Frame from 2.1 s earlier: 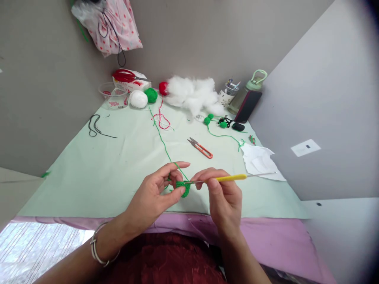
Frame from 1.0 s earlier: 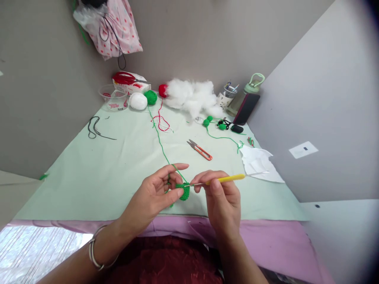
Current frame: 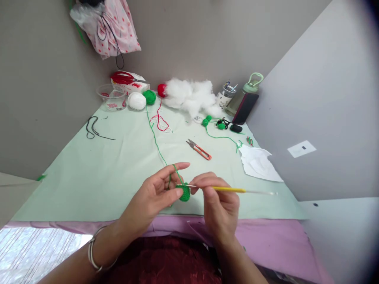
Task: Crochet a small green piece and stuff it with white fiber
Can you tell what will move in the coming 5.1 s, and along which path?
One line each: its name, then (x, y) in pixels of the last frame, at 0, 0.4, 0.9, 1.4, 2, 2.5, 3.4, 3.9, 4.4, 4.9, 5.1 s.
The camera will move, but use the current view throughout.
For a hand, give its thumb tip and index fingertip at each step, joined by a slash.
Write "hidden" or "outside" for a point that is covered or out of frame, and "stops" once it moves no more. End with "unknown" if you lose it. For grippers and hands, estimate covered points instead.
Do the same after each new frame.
yellow-handled crochet hook: (226, 189) (225, 177) (218, 188) (226, 178) (235, 203) (225, 180) (231, 185) (230, 185) (223, 208) (225, 180) (228, 193)
small green crochet piece: (185, 192) (178, 197) (184, 192) (184, 192) (182, 188) (184, 192) (182, 191) (183, 192) (185, 195) (184, 191) (182, 189)
left hand: (185, 186)/(188, 163) (184, 194)/(196, 171) (191, 193)/(186, 155) (185, 188)/(185, 163) (184, 183)/(186, 165) (186, 188)/(186, 166) (183, 181)/(182, 181) (184, 182)/(183, 183) (189, 185)/(186, 181) (186, 185)/(185, 169) (185, 187)/(182, 170)
right hand: (206, 185)/(196, 188) (214, 177)/(204, 184) (198, 189)/(190, 188) (210, 179)/(201, 184) (205, 191)/(196, 185) (207, 180)/(198, 182) (210, 181)/(202, 183) (208, 181)/(200, 183) (197, 193)/(189, 189) (208, 180)/(198, 184) (203, 189)/(192, 188)

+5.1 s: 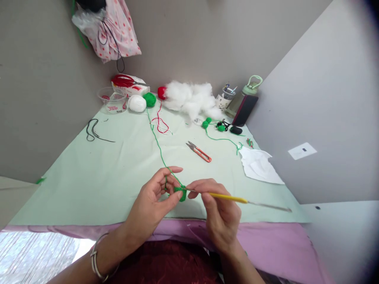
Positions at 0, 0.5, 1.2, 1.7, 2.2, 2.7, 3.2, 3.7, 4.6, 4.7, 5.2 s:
yellow-handled crochet hook: (228, 197) (230, 187) (214, 222) (224, 186) (220, 182) (226, 189) (193, 241) (227, 187) (223, 197) (222, 187) (227, 188)
small green crochet piece: (182, 192) (181, 196) (180, 203) (179, 200) (185, 202) (182, 200) (179, 193) (185, 197) (186, 199) (187, 201) (182, 201)
left hand: (185, 191)/(182, 173) (185, 187)/(187, 170) (188, 189)/(190, 171) (183, 191)/(187, 171) (187, 201)/(187, 173) (185, 198)/(186, 170) (182, 196)/(182, 173) (186, 191)/(187, 167) (187, 194)/(191, 174) (185, 194)/(190, 176) (183, 198)/(187, 176)
right hand: (203, 192)/(192, 192) (211, 185)/(200, 188) (190, 198)/(184, 193) (212, 185)/(205, 188) (207, 182)/(200, 186) (207, 190)/(198, 194) (183, 206)/(168, 201) (210, 186)/(201, 190) (201, 190)/(192, 190) (206, 186)/(197, 189) (210, 190)/(200, 194)

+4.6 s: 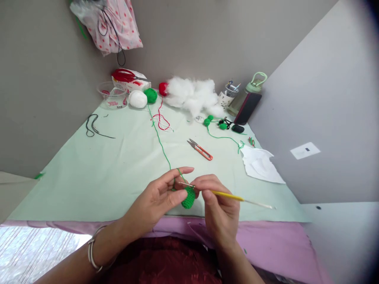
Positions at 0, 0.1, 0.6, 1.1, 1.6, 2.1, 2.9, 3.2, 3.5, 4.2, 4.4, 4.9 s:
yellow-handled crochet hook: (226, 196) (226, 186) (231, 187) (216, 234) (209, 223) (222, 188) (233, 202) (204, 248) (205, 238) (230, 185) (224, 178) (226, 184)
small green crochet piece: (188, 197) (189, 199) (184, 199) (187, 201) (182, 190) (186, 195) (179, 192) (177, 186) (181, 196) (177, 198) (176, 196) (183, 199)
left hand: (189, 192)/(193, 171) (187, 192)/(193, 174) (185, 196)/(189, 173) (190, 188)/(191, 168) (188, 184)/(187, 163) (188, 190)/(192, 170) (183, 192)/(187, 173) (182, 185)/(181, 165) (185, 187)/(188, 167) (187, 194)/(194, 170) (187, 192)/(194, 172) (182, 189)/(189, 173)
right hand: (204, 189)/(195, 188) (209, 185)/(200, 187) (213, 188)/(202, 192) (198, 202)/(186, 195) (189, 194)/(181, 187) (200, 182)/(192, 182) (203, 195)/(190, 198) (186, 204)/(171, 200) (191, 202)/(179, 197) (214, 185)/(203, 189) (214, 179)/(206, 187) (211, 181)/(202, 186)

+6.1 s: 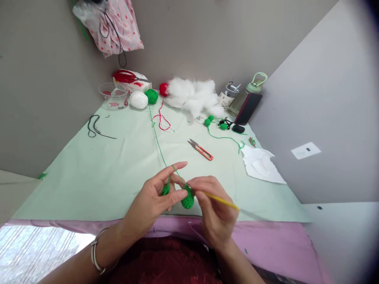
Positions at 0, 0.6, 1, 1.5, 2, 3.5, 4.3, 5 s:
yellow-handled crochet hook: (223, 201) (221, 188) (225, 182) (224, 217) (199, 237) (235, 201) (201, 242) (194, 230)
small green crochet piece: (188, 197) (189, 201) (184, 200) (178, 192) (178, 185) (181, 193) (177, 187) (183, 188)
left hand: (189, 188)/(187, 164) (190, 196)/(193, 172) (188, 198)/(191, 173) (179, 191)/(187, 171) (178, 184)/(184, 166) (182, 190)/(188, 172) (180, 185)/(184, 171) (189, 190)/(176, 158)
right hand: (196, 192)/(188, 186) (201, 185)/(193, 186) (209, 184)/(200, 189) (195, 203)/(183, 203) (187, 202)/(175, 198) (208, 194)/(197, 195) (182, 201)/(176, 194) (188, 198)/(179, 190)

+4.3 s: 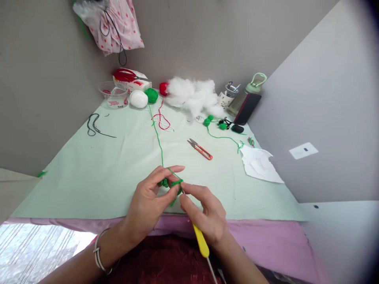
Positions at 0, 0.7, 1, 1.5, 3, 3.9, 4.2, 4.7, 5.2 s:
yellow-handled crochet hook: (201, 240) (194, 228) (225, 217) (229, 192) (225, 181) (221, 192) (224, 197) (219, 208) (225, 179)
small green crochet piece: (177, 185) (183, 186) (182, 192) (184, 196) (184, 197) (186, 205) (187, 202) (185, 194) (182, 199)
left hand: (181, 183)/(184, 169) (189, 188)/(176, 157) (185, 184)/(187, 166) (186, 191)/(188, 166) (189, 194)/(186, 162) (190, 201)/(186, 159) (190, 198)/(184, 158) (190, 187)/(182, 158) (185, 194)/(190, 165)
right hand: (182, 199)/(176, 193) (188, 197)/(179, 188) (198, 197)/(190, 192) (209, 191)/(200, 193) (211, 180)/(203, 183) (202, 192)/(196, 193) (200, 191)/(194, 191) (192, 193)/(190, 188) (213, 177)/(205, 184)

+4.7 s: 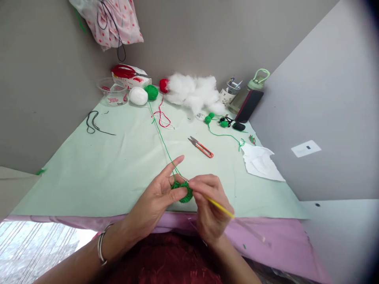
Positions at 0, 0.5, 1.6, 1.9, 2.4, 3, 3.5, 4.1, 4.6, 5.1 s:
yellow-handled crochet hook: (219, 207) (226, 177) (318, 191) outside (304, 185) (273, 188) (242, 192) (219, 195) (220, 192) (230, 181)
small green crochet piece: (185, 192) (182, 197) (321, 207) outside (309, 202) (250, 188) (211, 192) (187, 189) (187, 194) (184, 191)
left hand: (190, 185)/(182, 156) (185, 193)/(190, 162) (143, 144)/(152, 141) (105, 117)/(112, 120) (236, 202)/(239, 171) (134, 99)/(138, 90) (180, 135)/(191, 177) (193, 193)/(193, 161) (188, 194)/(188, 156) (187, 191)/(187, 156)
right hand: (192, 191)/(189, 186) (214, 175)/(205, 182) (324, 203)/(334, 202) outside/(359, 191) (321, 195)/(322, 191) (257, 180)/(258, 184) (215, 186)/(218, 181) (192, 182)/(192, 181) (196, 186)/(190, 182) (213, 179)/(201, 183)

